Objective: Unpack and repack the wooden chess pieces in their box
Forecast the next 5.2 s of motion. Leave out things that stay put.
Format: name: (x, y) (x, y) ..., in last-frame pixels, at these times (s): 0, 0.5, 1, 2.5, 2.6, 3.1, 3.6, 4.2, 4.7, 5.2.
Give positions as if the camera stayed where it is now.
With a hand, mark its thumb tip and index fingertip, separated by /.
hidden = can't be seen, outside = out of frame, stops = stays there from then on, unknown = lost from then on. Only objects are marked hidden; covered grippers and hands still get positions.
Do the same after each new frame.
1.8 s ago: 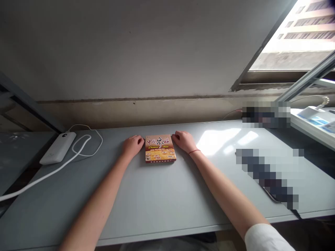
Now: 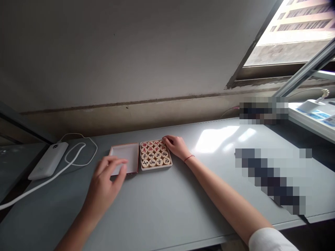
round wooden chess piece: (143, 145) (143, 145) (143, 145) hidden hidden (158, 144) (169, 134) hidden hidden hidden
round wooden chess piece: hidden hidden hidden hidden hidden (150, 139) (151, 135) (170, 133) (170, 132) hidden
right hand: (164, 138)/(162, 142) (165, 139)/(162, 142) (166, 138)/(163, 142) (163, 140)/(159, 142) (163, 140)/(159, 142) (154, 145)/(151, 136) (166, 136)/(165, 131) (171, 135)/(169, 134) (171, 135)/(168, 133) (166, 137)/(164, 131)

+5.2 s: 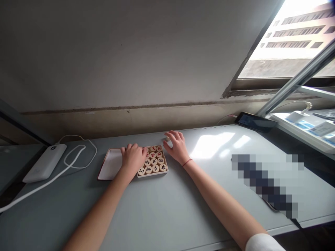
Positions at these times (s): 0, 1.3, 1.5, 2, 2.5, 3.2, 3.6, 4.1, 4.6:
round wooden chess piece: hidden (153, 144) (155, 146) (175, 137) stops
round wooden chess piece: (153, 149) hidden hidden hidden hidden (159, 148) (181, 136) (179, 139) (179, 139)
round wooden chess piece: hidden hidden hidden hidden hidden (154, 146) (151, 140) (157, 148) (180, 137)
left hand: (145, 148)/(142, 155) (154, 147)/(154, 141) (155, 149)/(157, 142) (152, 148)/(156, 145) (147, 149)/(148, 154) (155, 146)/(155, 146) (151, 142)/(151, 139) (159, 151)/(159, 147) (155, 150)/(157, 144)
right hand: (165, 142)/(164, 136) (160, 145)/(161, 139) (159, 144)/(157, 142) (176, 141)/(175, 138) (171, 139)/(171, 137) (160, 152)/(157, 145) (180, 137)/(180, 137) (158, 151)/(159, 148) (181, 139)/(180, 138)

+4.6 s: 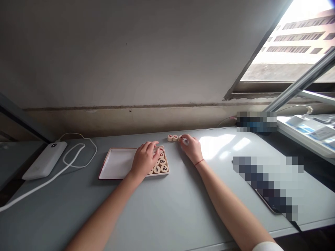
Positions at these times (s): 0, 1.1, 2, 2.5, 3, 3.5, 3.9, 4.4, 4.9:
round wooden chess piece: hidden (162, 146) (178, 142) (186, 139) stops
round wooden chess piece: hidden (158, 146) (158, 148) (189, 137) (187, 137) stops
left hand: (157, 150)/(159, 144) (162, 146)/(161, 147) (159, 151)/(157, 147) (158, 153)/(161, 147) (156, 153)/(159, 147) (155, 152)/(158, 148) (154, 152)/(157, 148) (143, 152)/(145, 155) (142, 157)/(143, 159)
right hand: (182, 140)/(181, 139) (168, 148)/(164, 143) (174, 142)/(173, 141) (188, 139)/(188, 136) (187, 141)/(186, 139) (184, 141)/(185, 138) (187, 140)/(186, 138) (164, 149)/(163, 154) (163, 149)/(166, 157)

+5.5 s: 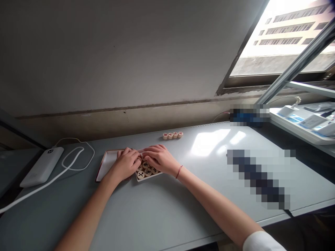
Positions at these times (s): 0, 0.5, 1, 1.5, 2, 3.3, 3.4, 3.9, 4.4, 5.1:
round wooden chess piece: hidden (150, 152) (166, 142) hidden hidden (166, 143) stops
round wooden chess piece: hidden (142, 148) (142, 145) (163, 142) (167, 140) stops
round wooden chess piece: (145, 157) (145, 157) (145, 157) (145, 157) (145, 157) (148, 152) (148, 151) (173, 142) stops
round wooden chess piece: hidden hidden hidden hidden hidden hidden (144, 152) (145, 146) (150, 153) (173, 140)
left hand: (139, 159)/(140, 161) (144, 148)/(145, 148) (146, 148)/(144, 142) (149, 153)/(147, 144) (133, 155)/(137, 151) (145, 154)/(144, 157) (146, 151)/(146, 152) (146, 149)/(146, 145) (152, 155)/(153, 152) (149, 154)/(149, 150)
right hand: (148, 156)/(144, 156) (149, 156)/(145, 149) (169, 143)/(168, 144) (162, 145)/(159, 140) (168, 145)/(167, 142) (152, 156)/(149, 157) (151, 157)/(149, 151) (173, 141)/(173, 142) (151, 154)/(152, 153) (174, 143)/(172, 141)

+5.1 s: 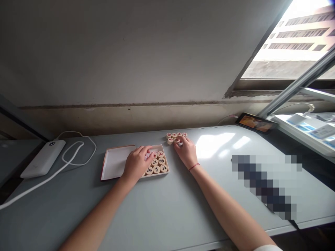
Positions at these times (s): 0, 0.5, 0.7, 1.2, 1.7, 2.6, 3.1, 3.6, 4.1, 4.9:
round wooden chess piece: hidden hidden hidden hidden (156, 154) (166, 141) (182, 141) stops
round wooden chess piece: hidden hidden hidden hidden hidden (150, 144) (148, 144) (160, 149) (182, 140) (181, 139)
left hand: (152, 153)/(152, 149) (149, 152)/(151, 153) (152, 154)/(151, 159) (154, 155)/(153, 157) (155, 155)/(156, 157) (153, 145)/(151, 142) (153, 145)/(149, 140) (157, 153)/(159, 147) (154, 153)/(158, 151) (160, 155)/(159, 158)
right hand: (177, 143)/(176, 141) (169, 143)/(167, 142) (161, 147)/(164, 158) (163, 147)/(161, 149) (163, 148)/(162, 154) (170, 142)/(168, 141) (184, 140)/(185, 141) (161, 150)/(160, 150) (183, 143)/(183, 142) (163, 147)/(169, 157)

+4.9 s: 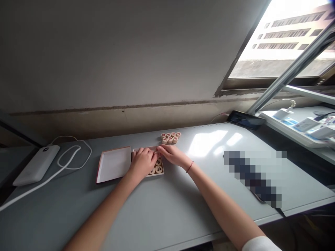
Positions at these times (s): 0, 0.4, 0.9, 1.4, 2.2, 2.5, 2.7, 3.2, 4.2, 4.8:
round wooden chess piece: (157, 151) (157, 149) (180, 139) hidden hidden hidden (179, 141) (179, 141) hidden hidden
round wooden chess piece: hidden (153, 150) (148, 145) (152, 151) (181, 139) (180, 138) stops
round wooden chess piece: hidden hidden hidden hidden hidden hidden hidden hidden (139, 157) (166, 147)
left hand: (155, 155)/(154, 158) (155, 151)/(154, 151) (148, 148)/(147, 145) (153, 154)/(153, 147) (136, 156)/(139, 155) (136, 159)/(140, 162) (136, 161)/(139, 167) (136, 161)/(136, 164) (143, 156)/(140, 156) (156, 163)/(157, 159)
right hand: (158, 148)/(164, 156) (161, 151)/(157, 152) (181, 139)/(180, 143) (162, 149)/(163, 146) (182, 142)/(180, 140) (175, 140)/(173, 136) (154, 152)/(157, 160) (155, 151)/(159, 161) (157, 153)/(156, 146) (166, 149)/(168, 150)

